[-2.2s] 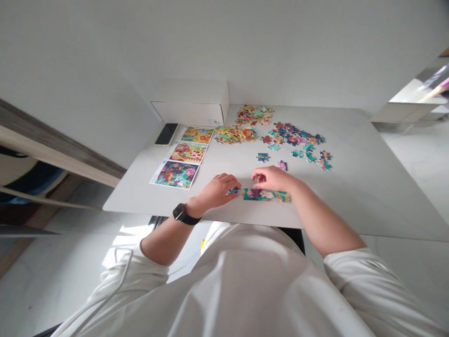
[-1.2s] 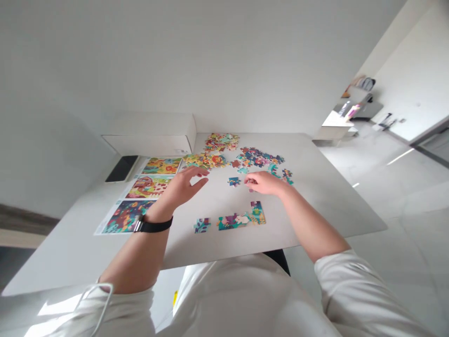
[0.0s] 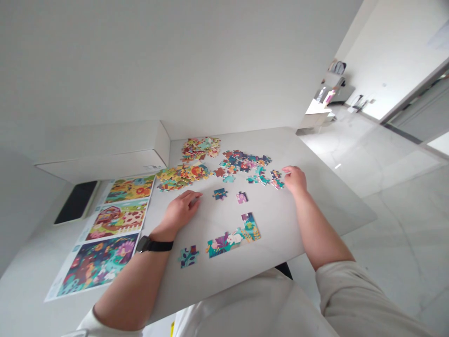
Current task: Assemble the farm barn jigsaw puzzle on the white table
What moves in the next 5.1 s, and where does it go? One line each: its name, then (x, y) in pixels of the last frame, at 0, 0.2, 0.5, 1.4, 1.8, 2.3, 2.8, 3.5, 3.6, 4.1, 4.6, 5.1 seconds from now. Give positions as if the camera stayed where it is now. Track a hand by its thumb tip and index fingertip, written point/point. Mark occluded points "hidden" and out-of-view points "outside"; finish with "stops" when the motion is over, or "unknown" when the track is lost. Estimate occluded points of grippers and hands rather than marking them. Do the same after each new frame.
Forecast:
orange and teal puzzle piece: hidden hidden hidden hidden hidden hidden hidden hidden (224, 159) (219, 179) (210, 207) (204, 222)
left hand: (198, 201)/(201, 197) (199, 200)/(203, 195) (198, 197)/(202, 194) (198, 197)/(202, 195) (198, 197)/(202, 195) (197, 198)/(202, 194) (200, 185)/(205, 180) (228, 166)/(226, 161) (227, 165)/(226, 162) (219, 177)/(214, 178) (205, 204)/(201, 206) (201, 218)/(198, 217)
right hand: (289, 177)/(281, 171) (290, 177)/(282, 174) (278, 187)/(278, 182) (269, 176)/(264, 176) (263, 181)/(258, 181) (237, 172)/(233, 167) (237, 171)/(233, 167) (242, 175)/(240, 168) (242, 173)/(240, 166) (224, 182)/(224, 177) (214, 207)/(213, 199) (213, 226)/(200, 221)

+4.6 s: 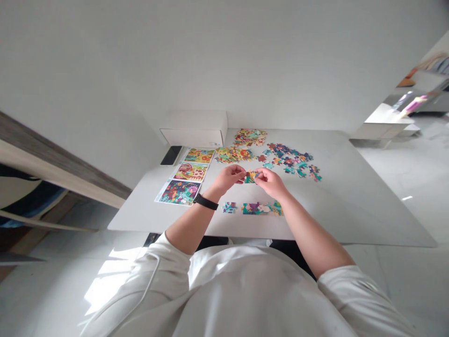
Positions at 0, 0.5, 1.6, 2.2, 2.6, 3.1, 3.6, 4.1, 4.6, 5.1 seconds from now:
orange and teal puzzle piece: (250, 177) (245, 184) (233, 207) (233, 207) (235, 210) (236, 208) (235, 208) (241, 207) stops
left hand: (249, 172)/(244, 174) (245, 179)/(241, 181) (224, 209)/(227, 205) (224, 209)/(227, 206) (226, 212)/(235, 208) (226, 212)/(236, 210) (227, 212)/(235, 211) (235, 198)/(237, 199) (243, 173)/(246, 171) (241, 172)/(242, 172)
right hand: (254, 178)/(253, 172) (250, 190)/(243, 183) (241, 210)/(236, 206) (241, 211)/(236, 207) (242, 213)/(237, 208) (243, 212)/(240, 210) (243, 212)/(241, 211) (247, 203)/(244, 200) (288, 175)/(283, 174) (291, 175)/(286, 174)

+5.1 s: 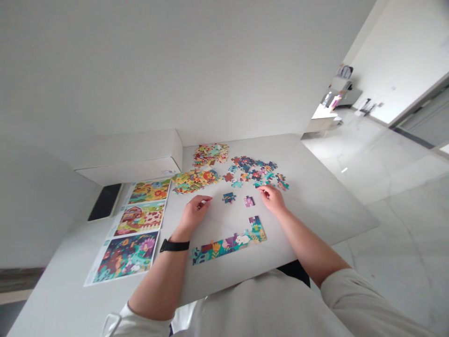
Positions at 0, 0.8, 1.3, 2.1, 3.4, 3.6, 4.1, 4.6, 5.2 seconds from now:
light blue and teal puzzle piece: hidden hidden (234, 167) (234, 161) (222, 200) (218, 205) (199, 234) (188, 256) (191, 254)
left hand: (209, 202)/(211, 200) (210, 205)/(214, 202) (210, 205)/(213, 202) (210, 204)/(213, 201) (218, 205)/(213, 202) (217, 213)/(215, 202) (197, 247)/(200, 237) (185, 268)/(188, 260) (185, 267)/(190, 257)
right hand: (262, 191)/(257, 191) (241, 174)/(238, 172) (235, 172)/(232, 168) (234, 168)/(235, 165) (223, 201)/(224, 194) (221, 205)/(221, 198) (210, 222)/(207, 215) (211, 254)/(203, 257) (211, 255)/(203, 258)

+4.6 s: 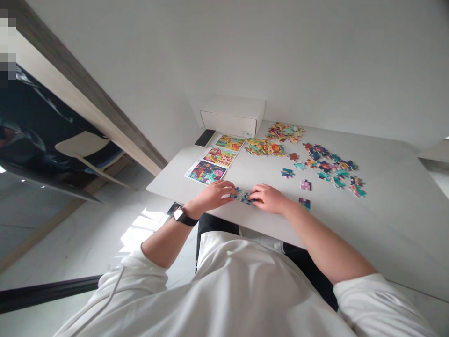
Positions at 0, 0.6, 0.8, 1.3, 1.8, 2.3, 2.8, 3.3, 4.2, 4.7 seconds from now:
left hand: (234, 198)/(237, 195) (234, 198)/(238, 195) (234, 198)/(239, 197) (235, 198)/(240, 198) (260, 178)/(263, 175) (269, 174)/(271, 172) (266, 177)/(269, 176) stops
right hand: (253, 203)/(247, 201) (253, 204)/(247, 202) (253, 204)/(247, 202) (253, 205)/(247, 202) (281, 172)/(275, 169) (316, 174)/(311, 172) (308, 181)/(307, 178) (305, 186)/(305, 182) (335, 177)/(334, 172) (329, 176)/(331, 171)

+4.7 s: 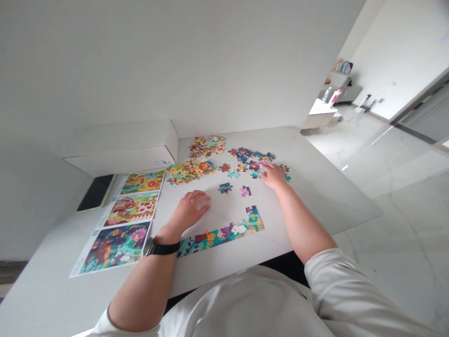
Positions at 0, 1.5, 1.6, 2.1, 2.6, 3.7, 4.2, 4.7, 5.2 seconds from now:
left hand: (207, 204)/(210, 200) (237, 184)/(240, 177) (241, 183)/(243, 174) (242, 179)/(245, 175) (244, 165)/(246, 157) (245, 163)/(246, 159) (246, 163)/(244, 160) (247, 157)/(248, 154) (262, 170)/(268, 165)
right hand: (261, 173)/(261, 167) (260, 177)/(249, 171) (260, 177)/(249, 170) (260, 176)/(252, 175) (258, 173)/(254, 170) (259, 171)/(255, 169) (261, 170)/(256, 168) (261, 170)/(258, 167) (273, 168)/(268, 163)

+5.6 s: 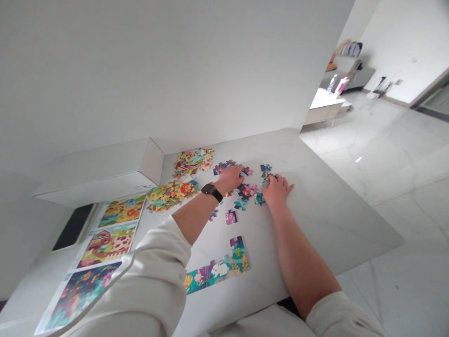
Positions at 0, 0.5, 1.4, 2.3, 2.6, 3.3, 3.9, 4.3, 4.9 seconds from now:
purple puzzle piece: (248, 171) (248, 171) (227, 190) (233, 221) (235, 228) (239, 230) stops
left hand: (242, 177)/(245, 169) (247, 173)/(248, 162) (230, 194)/(225, 192) (229, 225)/(229, 219) (226, 229)/(229, 221) (231, 235)/(235, 223) (231, 236)/(237, 228) (231, 237)/(237, 228) (232, 235)/(236, 222)
right hand: (269, 185)/(268, 177) (268, 183)/(268, 172) (241, 187)/(239, 181) (233, 224)/(235, 216) (235, 230)/(238, 222) (241, 224)/(240, 221) (241, 226)/(238, 221) (241, 226)/(237, 222) (243, 223)/(236, 220)

